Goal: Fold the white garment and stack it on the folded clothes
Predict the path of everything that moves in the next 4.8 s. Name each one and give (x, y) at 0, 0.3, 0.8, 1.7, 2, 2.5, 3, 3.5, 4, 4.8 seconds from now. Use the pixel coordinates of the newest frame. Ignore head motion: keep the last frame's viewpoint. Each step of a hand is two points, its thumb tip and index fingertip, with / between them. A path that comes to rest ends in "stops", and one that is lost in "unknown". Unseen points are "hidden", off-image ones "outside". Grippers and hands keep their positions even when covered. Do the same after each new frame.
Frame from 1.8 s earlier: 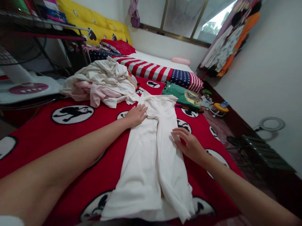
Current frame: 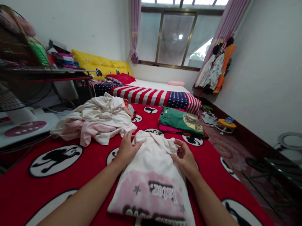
left hand: (141, 140)/(137, 129) (171, 176)/(171, 156) (176, 199)/(177, 165) (175, 186)/(175, 169) (138, 136)/(139, 142) (138, 136)/(137, 138) (141, 131)/(141, 131) (155, 149)/(156, 141) (158, 157)/(156, 141) (157, 153)/(154, 139)
right hand: (171, 153)/(174, 140) (175, 149)/(175, 143) (178, 141)/(176, 140) (156, 139)/(156, 139) (154, 145)/(154, 143) (130, 184)/(128, 175) (129, 184)/(128, 174) (171, 141)/(173, 147) (182, 161)/(186, 161) (161, 144)/(162, 136)

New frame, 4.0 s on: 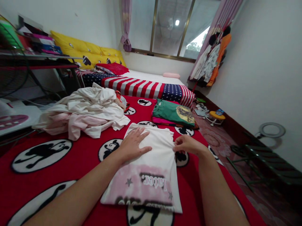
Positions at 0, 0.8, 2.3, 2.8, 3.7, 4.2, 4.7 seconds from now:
white shirt with pink print: (145, 168) (145, 169) hidden hidden (166, 108) stops
left hand: (151, 148)/(149, 133) (150, 145)/(147, 131) (130, 127)/(132, 123) (132, 130)/(133, 124) (131, 133)/(134, 128) (108, 118)/(108, 107) (100, 120)/(96, 111)
right hand: (173, 151)/(177, 151) (154, 136)/(155, 128) unknown

